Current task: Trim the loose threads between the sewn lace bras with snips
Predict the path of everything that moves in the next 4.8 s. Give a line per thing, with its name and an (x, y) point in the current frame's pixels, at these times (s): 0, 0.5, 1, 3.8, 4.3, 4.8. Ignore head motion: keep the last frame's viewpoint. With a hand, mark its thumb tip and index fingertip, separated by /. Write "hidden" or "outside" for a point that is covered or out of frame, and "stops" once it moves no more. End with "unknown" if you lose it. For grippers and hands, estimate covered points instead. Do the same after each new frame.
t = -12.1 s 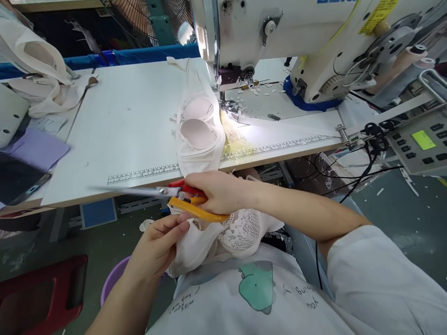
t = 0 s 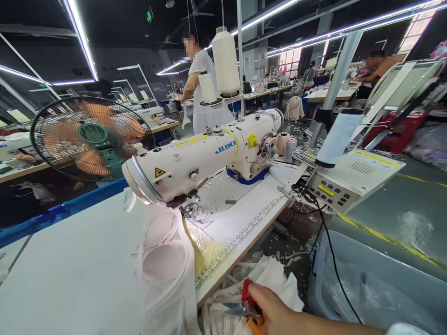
red and yellow handled scissors: (249, 307) (250, 308) (276, 320) (285, 287) (285, 283) (281, 290)
pale lace bra: (239, 329) outside outside (271, 313) (266, 315) outside
right hand: (243, 331)/(243, 312) (250, 330)/(249, 311) outside/(263, 318) (275, 300)/(277, 285) (273, 294)/(277, 281) (269, 299)/(265, 286)

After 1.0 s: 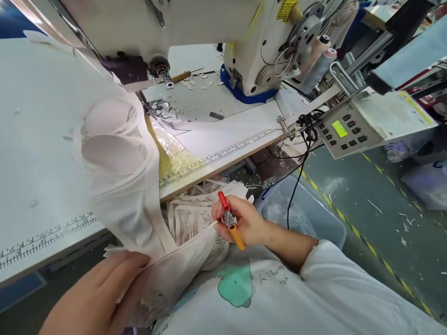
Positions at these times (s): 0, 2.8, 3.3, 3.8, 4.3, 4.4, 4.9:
red and yellow handled scissors: (230, 221) (248, 200) (249, 198) (241, 202) (203, 252) (202, 247) (208, 248)
pale lace bra: (178, 270) (227, 216) (222, 216) (205, 245) (181, 282) (181, 278) (166, 293)
right hand: (216, 231)/(218, 218) (235, 208)/(241, 198) (234, 203)/(241, 195) (227, 206)/(226, 197) (195, 266)/(198, 258) (196, 263)/(197, 255) (201, 261)/(200, 256)

